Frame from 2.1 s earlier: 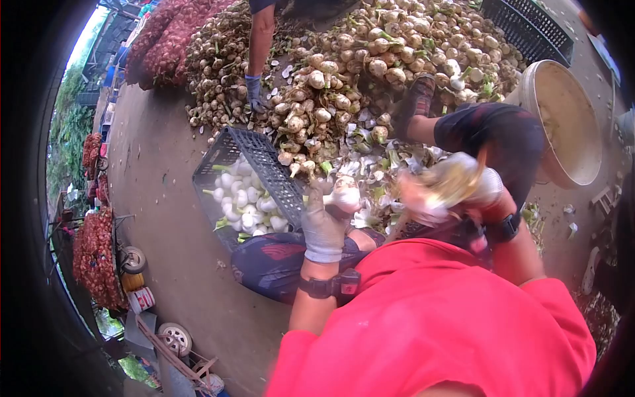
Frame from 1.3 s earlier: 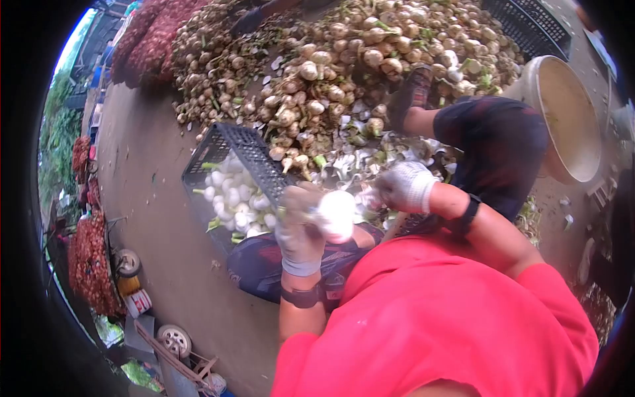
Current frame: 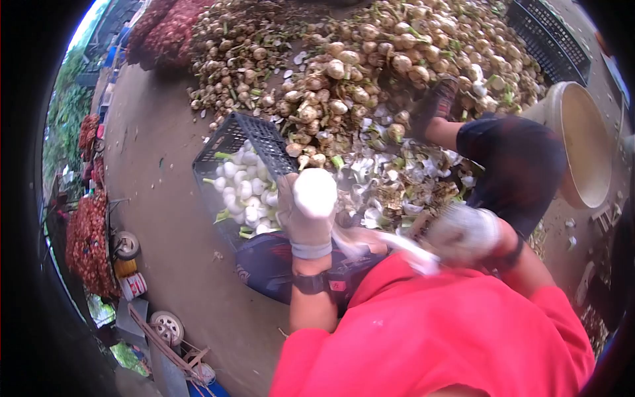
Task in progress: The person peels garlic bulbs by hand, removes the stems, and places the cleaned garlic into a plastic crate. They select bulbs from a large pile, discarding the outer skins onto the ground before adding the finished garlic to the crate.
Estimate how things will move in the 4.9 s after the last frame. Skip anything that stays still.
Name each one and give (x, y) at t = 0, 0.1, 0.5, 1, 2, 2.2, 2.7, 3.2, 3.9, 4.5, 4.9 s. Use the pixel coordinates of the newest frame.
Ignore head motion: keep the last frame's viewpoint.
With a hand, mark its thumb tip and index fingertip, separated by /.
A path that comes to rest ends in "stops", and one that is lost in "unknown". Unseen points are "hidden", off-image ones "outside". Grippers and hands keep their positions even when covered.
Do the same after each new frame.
large garlic bulb: (316, 193) (309, 184) (242, 182) hidden hidden hidden hidden hidden hidden hidden hidden
garlic bulb with green stem: (396, 132) (396, 132) (393, 129) (368, 174) (383, 204) (397, 218) (422, 277) (377, 195) (236, 221) hidden hidden
left hand: (301, 182)/(310, 177) (285, 184)/(300, 172) (266, 200)/(258, 195) (381, 193)/(359, 156) (367, 205)/(365, 199) (391, 209)/(382, 201) (399, 274)/(393, 268) (378, 212)/(376, 209) (245, 248)/(240, 242) (341, 190)/(338, 186) (404, 189)/(402, 156)
right hand: (439, 252)/(442, 249) (457, 243)/(458, 245) (400, 147)/(395, 143) (400, 144)/(384, 132) (409, 212)/(404, 222) (410, 214)/(416, 225) (406, 210)/(404, 201) (399, 214)/(404, 195) (422, 199)/(424, 198) (417, 176)/(415, 171) (414, 168)/(409, 175)

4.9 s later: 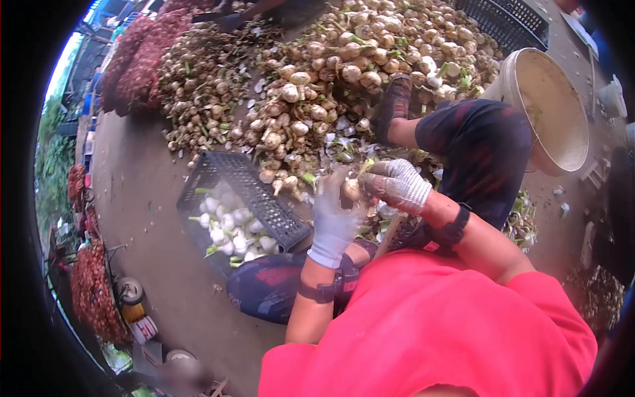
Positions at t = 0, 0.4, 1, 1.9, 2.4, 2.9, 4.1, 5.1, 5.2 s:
small garlic bulb: (351, 189) (362, 224) (353, 212) (283, 190) (303, 180) (338, 216) hidden hidden (351, 271)
small garlic bulb: hidden hidden hidden hidden hidden (331, 175) (377, 209) (359, 216) (370, 233)
left hand: (359, 199)/(349, 168) (364, 238)/(355, 206) (338, 219)/(356, 186) (266, 205)/(274, 198) (284, 176)/(287, 171) (327, 192)/(334, 180) (370, 207)/(363, 201) (358, 232)/(363, 218) (349, 241)/(351, 230)
right hand: (363, 177)/(361, 184) (379, 219)/(378, 228) (386, 211)/(383, 224) (407, 212)/(402, 206) (357, 131)/(360, 119) (347, 203)/(331, 190) (394, 214)/(390, 216) (374, 213)/(375, 206) (378, 210)/(378, 206)

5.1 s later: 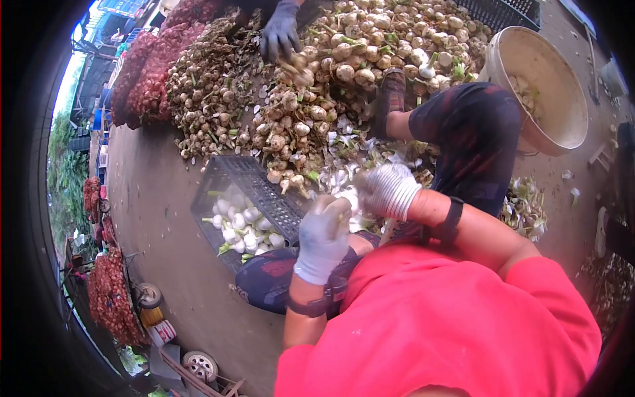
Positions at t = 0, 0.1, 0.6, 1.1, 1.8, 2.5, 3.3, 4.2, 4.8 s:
small garlic bulb: hidden (336, 253) (322, 237) (450, 123) hidden hidden hidden hidden hidden
small garlic bulb: (347, 203) (353, 216) (331, 201) (468, 119) hidden hidden hidden hidden hidden
garlic bulb with green stem: hidden hidden hidden hidden (364, 155) (364, 155) (382, 170) (362, 223) (369, 240)
left hand: (345, 217)/(348, 204) (334, 225)/(334, 213) (305, 204)/(312, 192) (313, 130)/(321, 80) (345, 180)/(329, 176) (402, 156)/(402, 151) (379, 172)/(370, 131) (305, 211)/(305, 193) (356, 250)/(354, 206)
right hand: (363, 200)/(365, 194) (367, 198)/(369, 194) (345, 220)/(323, 177) (502, 134)/(463, 89) (435, 151)/(431, 144) (471, 184)/(470, 180) (388, 138)/(387, 144) (338, 211)/(330, 214) (358, 239)/(357, 247)

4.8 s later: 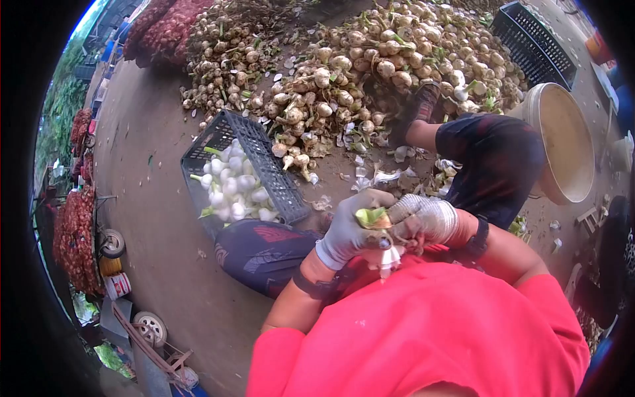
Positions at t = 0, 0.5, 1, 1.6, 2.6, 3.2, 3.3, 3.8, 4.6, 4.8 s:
garlic bulb with green stem: (378, 238) (361, 202) (225, 209) hidden hidden hidden hidden hidden hidden hidden
large garlic bulb with green stem: hidden hidden hidden hidden (346, 224) (353, 198) (355, 196) (328, 213) (219, 223) hidden
left hand: (394, 244)/(391, 199) (340, 211)/(339, 204) (200, 232)/(198, 218) (356, 154)/(350, 146) (360, 236)/(336, 202) (325, 206)/(326, 201) (332, 206)/(334, 203) (298, 221)/(293, 219) (212, 216)/(207, 212) (244, 179)/(236, 175)
right hand: (388, 234)/(383, 242) (482, 148)/(488, 152) (401, 212)/(396, 206) (401, 88)/(401, 78) (364, 208)/(362, 214) (358, 228)/(347, 232) (356, 228)/(346, 230) (406, 173)/(409, 167) (383, 194)/(374, 178) (386, 191)/(380, 176)

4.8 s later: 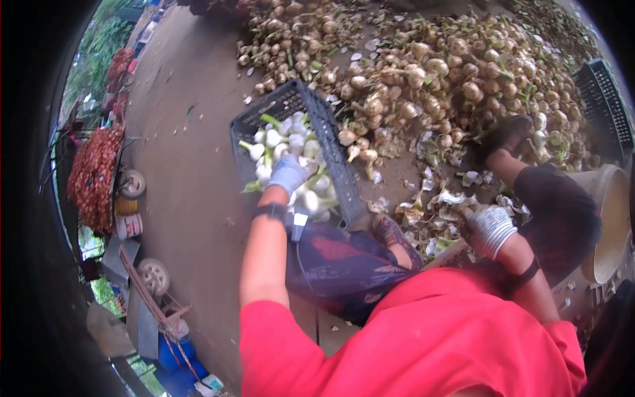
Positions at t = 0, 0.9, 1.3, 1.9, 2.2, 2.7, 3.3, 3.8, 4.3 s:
handful of peeled garlic bulbs: hidden hidden hidden (598, 221) (612, 230) hidden hidden hidden hidden
peeled white garlic bulb: hidden hidden hidden (609, 236) (607, 248) (556, 158) hidden hidden hidden
garlic bulb with thin stem: hidden hidden hidden hidden hidden hidden (497, 84) (478, 213) (464, 243)
left hand: (309, 168)/(299, 158) (319, 165)/(310, 160) (316, 164)/(307, 155) (552, 270)/(584, 211) (477, 176)/(471, 148) (510, 129)/(526, 142) (387, 167)/(368, 142) (494, 234)/(497, 196) (468, 253)/(488, 230)
right hand: (467, 231)/(465, 214) (472, 226)/(471, 216) (484, 227)/(480, 211) (584, 248)/(595, 213) (616, 250)/(619, 237) (581, 171)/(583, 135) (506, 87)/(505, 84) (512, 201)/(498, 218) (492, 239)/(484, 243)

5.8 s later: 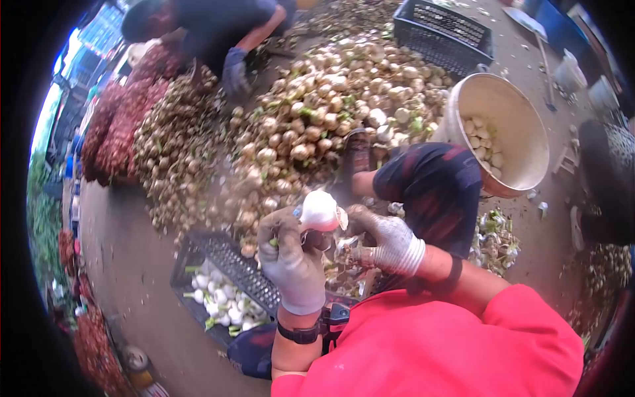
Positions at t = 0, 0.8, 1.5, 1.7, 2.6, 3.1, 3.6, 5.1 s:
garlic bulb with thin stem: (319, 210) (531, 122) hidden hidden hidden hidden hidden hidden
garlic bulb with long green stem: hidden hidden hidden hidden (292, 157) (282, 279) (295, 318) (270, 315)
left hand: (293, 225)/(291, 216) (368, 158)/(359, 136) (277, 236)/(277, 227) (319, 243)/(300, 213) (275, 251)/(281, 246) (300, 282)/(266, 264) (306, 326)/(281, 298) (241, 320)/(252, 306)
right hand: (356, 256)/(347, 222) (363, 130)/(361, 125) (456, 80)/(449, 69) (415, 138)/(391, 101) (293, 161)/(289, 149) (283, 275)/(282, 261) (298, 303)/(300, 305) (331, 306)/(324, 303)

